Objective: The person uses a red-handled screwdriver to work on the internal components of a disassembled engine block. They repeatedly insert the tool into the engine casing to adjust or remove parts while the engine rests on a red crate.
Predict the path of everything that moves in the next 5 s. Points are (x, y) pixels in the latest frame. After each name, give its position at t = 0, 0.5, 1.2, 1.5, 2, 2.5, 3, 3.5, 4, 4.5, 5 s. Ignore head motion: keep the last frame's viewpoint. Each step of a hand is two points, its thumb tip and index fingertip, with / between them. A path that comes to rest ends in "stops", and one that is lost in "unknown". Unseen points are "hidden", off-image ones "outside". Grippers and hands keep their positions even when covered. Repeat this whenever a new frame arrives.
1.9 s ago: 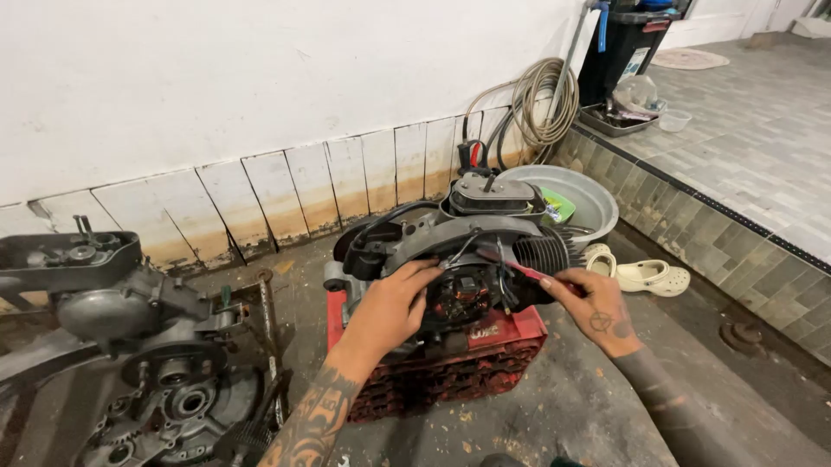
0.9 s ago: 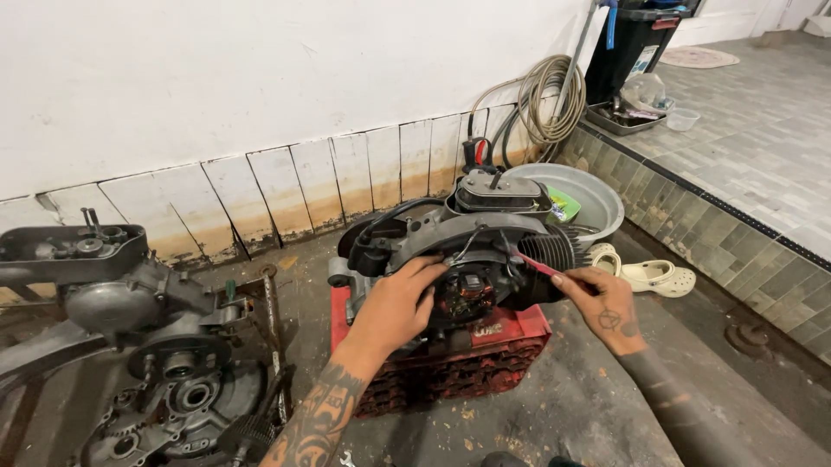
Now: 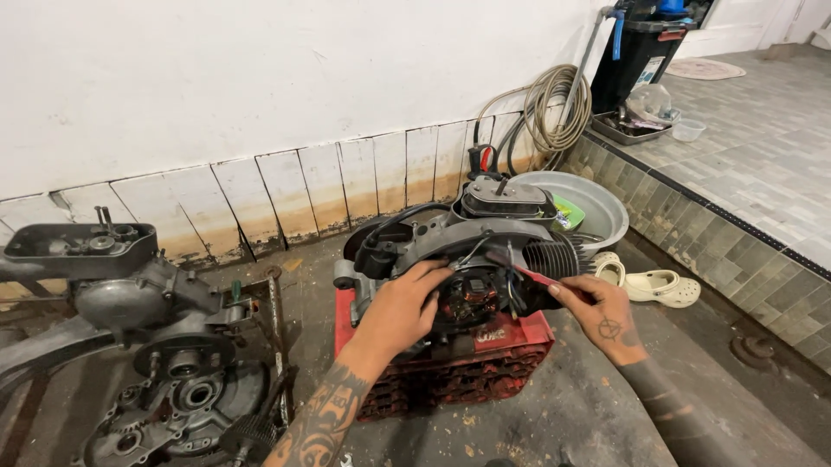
left hand: (434, 294)/(453, 271) (435, 295)/(453, 270) (436, 297)/(453, 270) (429, 297)/(454, 270) (426, 303)/(454, 270) stops
right hand: (551, 289)/(556, 285) (555, 287)/(561, 283) (562, 284)/(566, 282) stops

